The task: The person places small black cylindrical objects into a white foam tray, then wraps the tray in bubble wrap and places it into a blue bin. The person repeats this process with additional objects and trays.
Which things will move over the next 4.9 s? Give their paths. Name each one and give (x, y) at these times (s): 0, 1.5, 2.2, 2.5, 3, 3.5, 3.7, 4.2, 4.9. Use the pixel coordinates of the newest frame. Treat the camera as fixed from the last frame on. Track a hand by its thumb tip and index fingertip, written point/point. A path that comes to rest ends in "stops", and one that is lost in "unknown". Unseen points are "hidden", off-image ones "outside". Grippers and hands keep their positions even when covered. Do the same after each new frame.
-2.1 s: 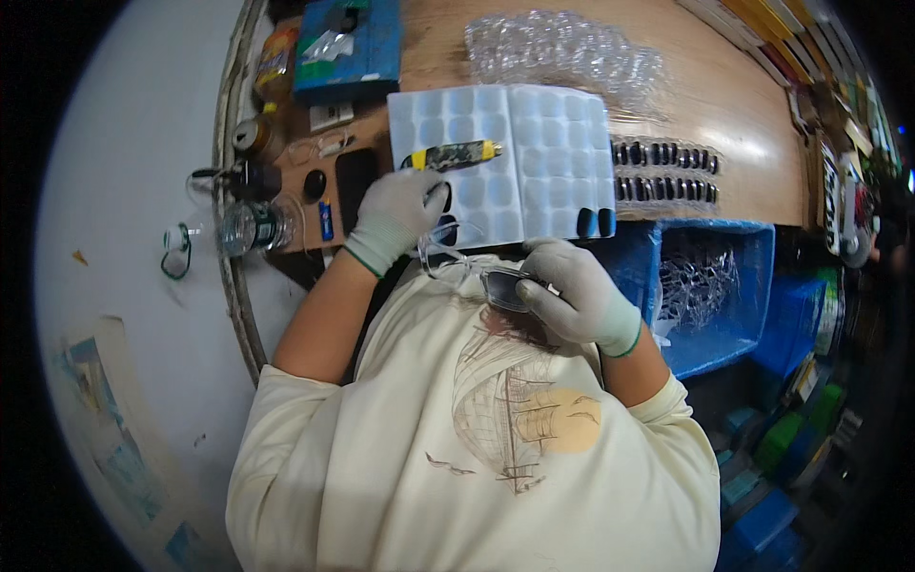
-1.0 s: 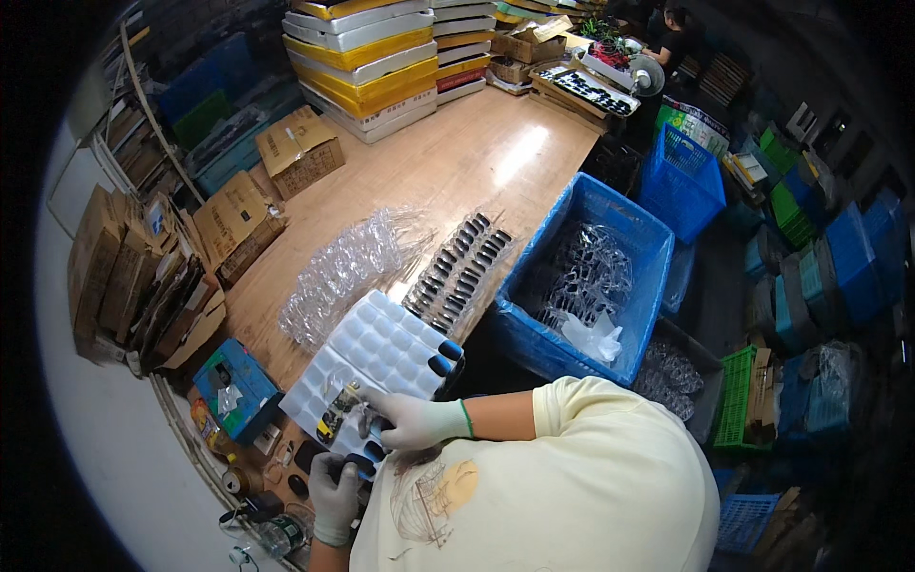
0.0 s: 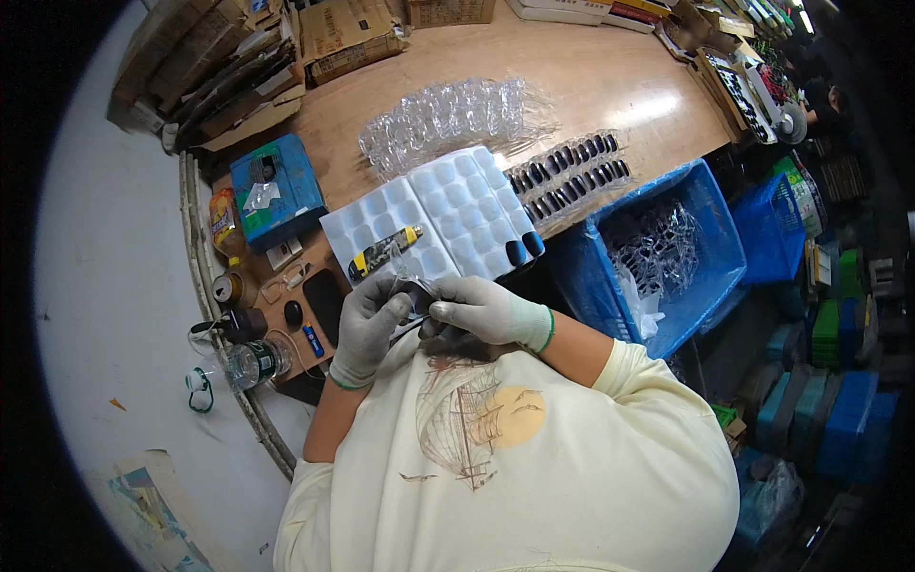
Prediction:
clear glasses frame: (419, 297) (408, 301) (400, 313) (415, 281) (416, 285) (421, 281) (424, 281) (506, 213) (599, 172)
dark sunglass lens: (412, 293) (400, 297) (392, 310) (408, 277) (410, 282) (412, 277) (417, 278) hidden hidden
left hand: (402, 297)/(408, 287) (385, 297)/(392, 293) (389, 312)/(396, 315) (402, 278)/(407, 285) (401, 281)/(408, 290) (414, 288)/(421, 283) (417, 289)/(426, 278) (444, 251)/(439, 244) (371, 153)/(367, 157)
right hand: (434, 309)/(424, 316) (426, 315)/(416, 312) (416, 315)/(416, 314) (431, 295)/(428, 290) (429, 300)/(426, 307) (437, 294)/(440, 291) (444, 300)/(451, 292) (513, 223)/(510, 213) (600, 154)/(601, 162)

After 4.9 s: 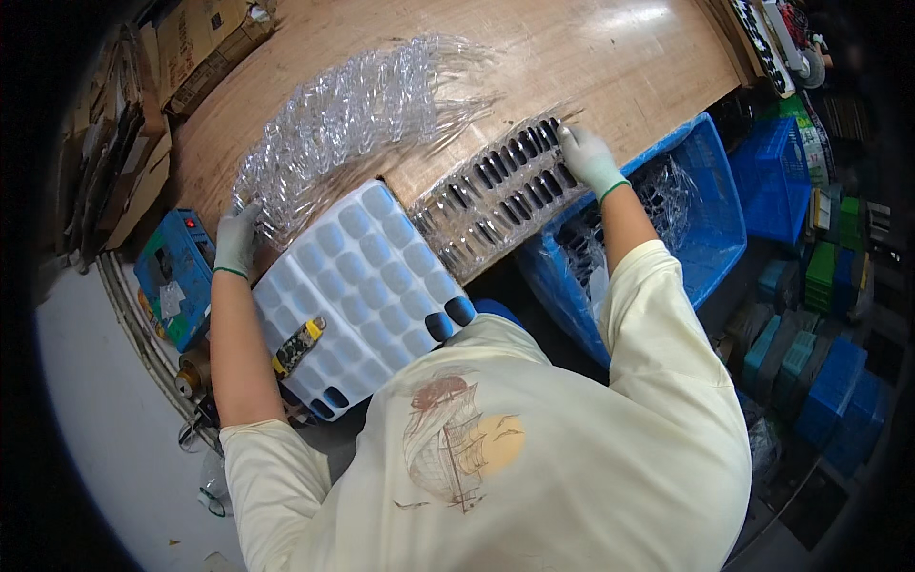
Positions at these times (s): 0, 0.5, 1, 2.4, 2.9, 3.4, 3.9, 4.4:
clear glasses frame: (249, 207) (196, 266) (309, 438) (306, 457) (308, 475) (323, 465) (329, 451) (318, 454)
dark sunglass lens: (459, 310) (459, 310) (439, 357) (308, 473) (307, 488) (328, 495) hidden hidden
dark sunglass lens: (322, 409) (322, 409) hidden hidden hidden (318, 411) (309, 482) (315, 497)
left hand: (256, 196)/(258, 194) (210, 263)/(216, 259) (318, 448)/(319, 431) (302, 455)/(311, 443) (316, 474)/(310, 465) (328, 390)/(315, 386) (323, 444)/(312, 426) (303, 449)/(311, 431)
right hand: (562, 127)/(566, 130) (465, 288)/(490, 258) (434, 332)/(432, 311) (325, 450)/(322, 430) (330, 470)/(324, 447) (359, 466)/(345, 439) (347, 454)/(318, 423) (337, 453)/(336, 447)

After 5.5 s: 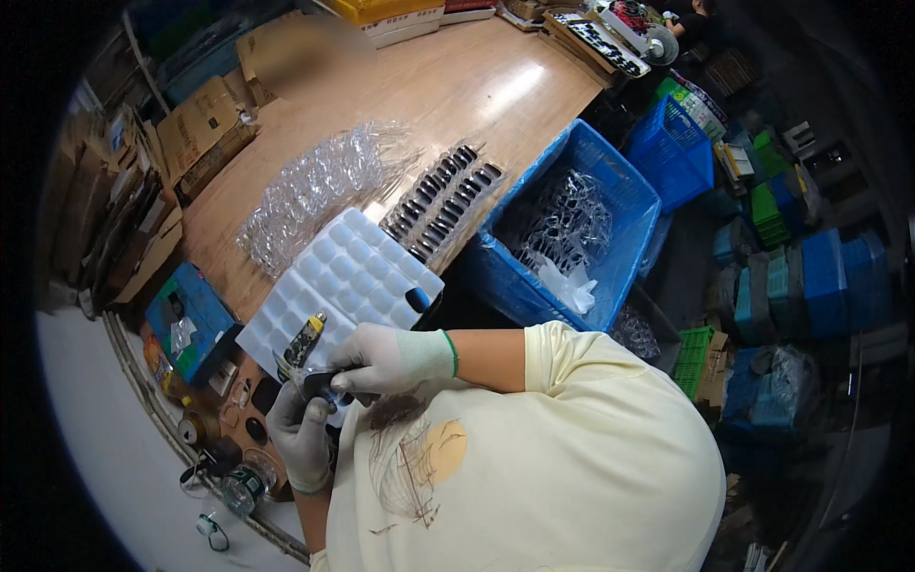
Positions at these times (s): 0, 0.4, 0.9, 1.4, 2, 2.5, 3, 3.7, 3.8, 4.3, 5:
clear glasses frame: (323, 385) (321, 359) (497, 139) (485, 150) stops
clear glasses frame: hidden hidden hidden (208, 249) (307, 362) (327, 355) (326, 372) (327, 367) (333, 370) (355, 343) (348, 365)
dark sunglass lens: (417, 299) (417, 299) (417, 299) (417, 299) (417, 298) (327, 356) (326, 368) (325, 365) (330, 369) (367, 363) hidden
dark sunglass lens: (319, 385) (316, 360) hidden hidden hidden hidden hidden hidden hidden hidden hidden
dark sunglass lens: (341, 393) (341, 393) (341, 393) (341, 393) (341, 393) hidden hidden hidden hidden hidden (324, 376)
left hand: (317, 398)/(322, 381) (316, 366)/(320, 362) (222, 283)/(218, 291) (229, 260)/(223, 268) (311, 380)/(311, 365) (329, 366)/(333, 354) (323, 382)/(334, 377) (333, 378)/(331, 363) (342, 380)/(338, 364) (356, 389)/(334, 374) (330, 376)/(320, 372)
right hand: (341, 385)/(349, 388) (342, 369)/(347, 358) (496, 141)/(501, 144) (483, 160)/(488, 153) (423, 301)/(420, 287) (340, 355)/(331, 342) (338, 364)/(343, 366) (347, 367)/(342, 354) (350, 367)/(346, 344) (388, 374)/(359, 341) (368, 378)/(345, 347)

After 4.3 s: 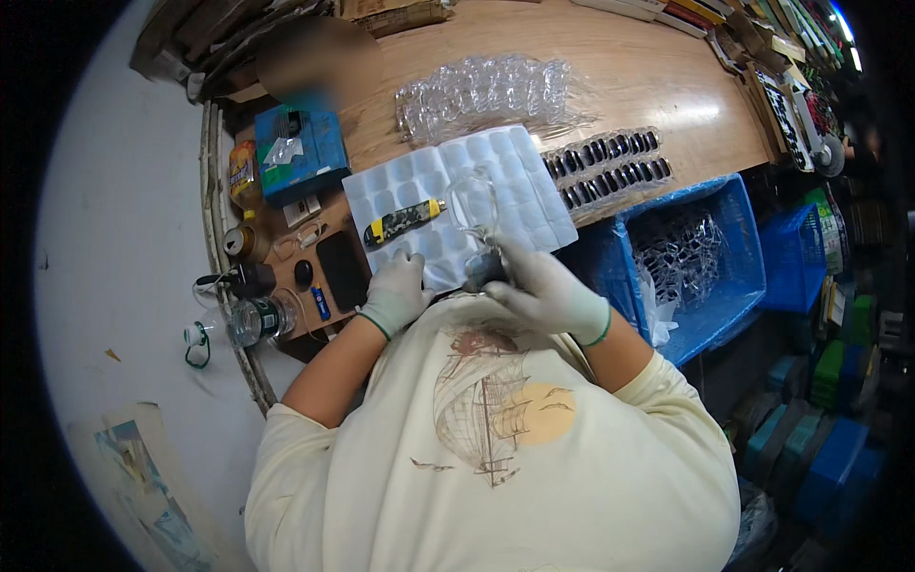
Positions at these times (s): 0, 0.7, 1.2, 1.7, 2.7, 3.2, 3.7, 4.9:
yellow and black utility knife: (403, 222) (403, 222) (403, 222) (403, 222) (404, 226) (412, 216) (396, 274) hidden
thin white cover sheet: (457, 204) (457, 204) (457, 204) (457, 204) (457, 204) (457, 204) (454, 200) (645, 322)
clear glasses frame: (479, 243) (455, 260) (450, 267) (463, 251) (661, 162) (660, 148) (660, 148) hidden
dark sunglass lens: hidden (423, 257) (445, 263) (457, 249) hidden hidden hidden hidden
left hand: (430, 290)/(416, 264) (431, 260)/(420, 252) (428, 267)/(433, 253) (438, 266)/(441, 260) (395, 245)/(386, 216) (402, 236)/(393, 215) (397, 295)/(382, 265) (555, 219)/(545, 197)
right hand: (491, 290)/(480, 244) (464, 283)/(459, 243) (461, 284)/(450, 283) (476, 273)/(470, 266) (662, 142)/(664, 152) (518, 208)/(533, 189) (498, 212)/(507, 211) (619, 327)/(611, 333)

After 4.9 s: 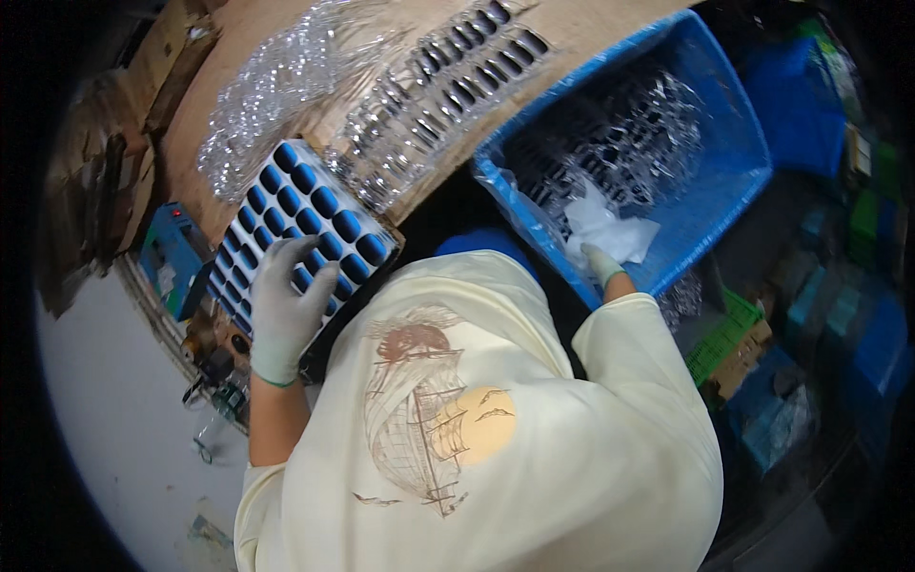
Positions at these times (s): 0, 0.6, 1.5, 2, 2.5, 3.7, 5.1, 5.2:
thin white cover sheet: (612, 229) (604, 222) (604, 222) (604, 222) (604, 222) (580, 234) (600, 211) (604, 203)
stacked row of sunglasses: (436, 100) (436, 100) (466, 83) (446, 97) (632, 152) (542, 162) stops
left hand: (326, 270)/(311, 243) (392, 116)/(361, 107) (377, 108)/(345, 112) (390, 133)/(395, 103) (635, 90)/(652, 76) (474, 205)/(476, 184) (524, 214)/(525, 199) (523, 212)/(525, 198)
right hand: (581, 242)/(577, 246) (568, 41)/(582, 35) (516, 43)/(522, 45) (483, 83)/(474, 75) (665, 203)/(651, 178) (598, 213)/(624, 236) (639, 198)/(635, 193) (630, 194)/(628, 190)

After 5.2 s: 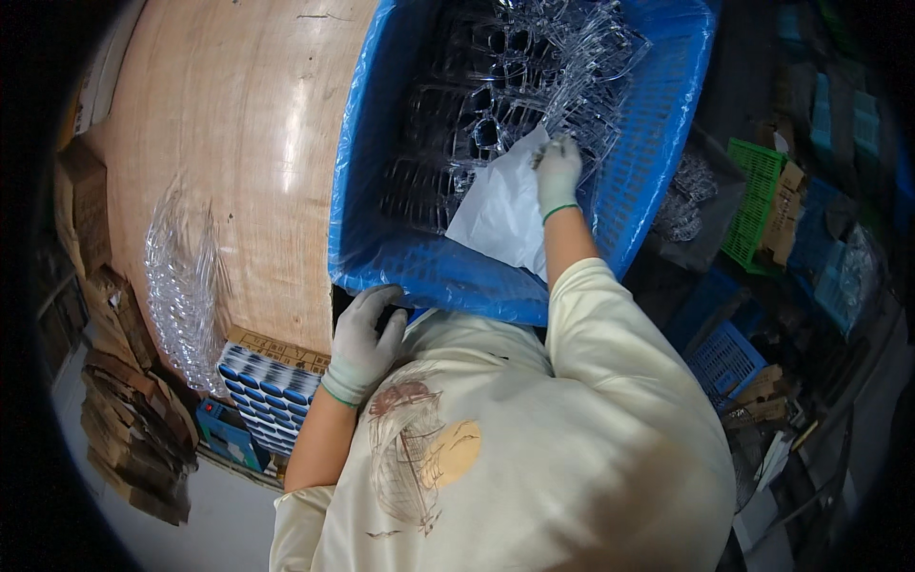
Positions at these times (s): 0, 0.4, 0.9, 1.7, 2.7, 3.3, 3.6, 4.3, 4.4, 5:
thin white cover sheet: (503, 207) (517, 200) (517, 200) (528, 184) (542, 202) (534, 196) (529, 217) (516, 243) (516, 243) hidden
left hand: (399, 314)/(396, 291) (399, 306)/(396, 282) (391, 304)/(388, 280) (378, 334)/(370, 309) (358, 375)/(346, 352) (387, 365)/(378, 339) (375, 367)/(365, 342) (350, 420)/(337, 398) (339, 443)/(325, 425) (288, 511)/(279, 505)
right hand: (553, 138)/(551, 134) (586, 125)/(559, 128) (604, 91)/(584, 87) (455, 163)/(500, 126) (563, 263)/(563, 230) (512, 247)/(518, 246) (517, 196)/(575, 179) (485, 192)/(507, 172) (384, 241)/(402, 202) (203, 478)/(208, 465)

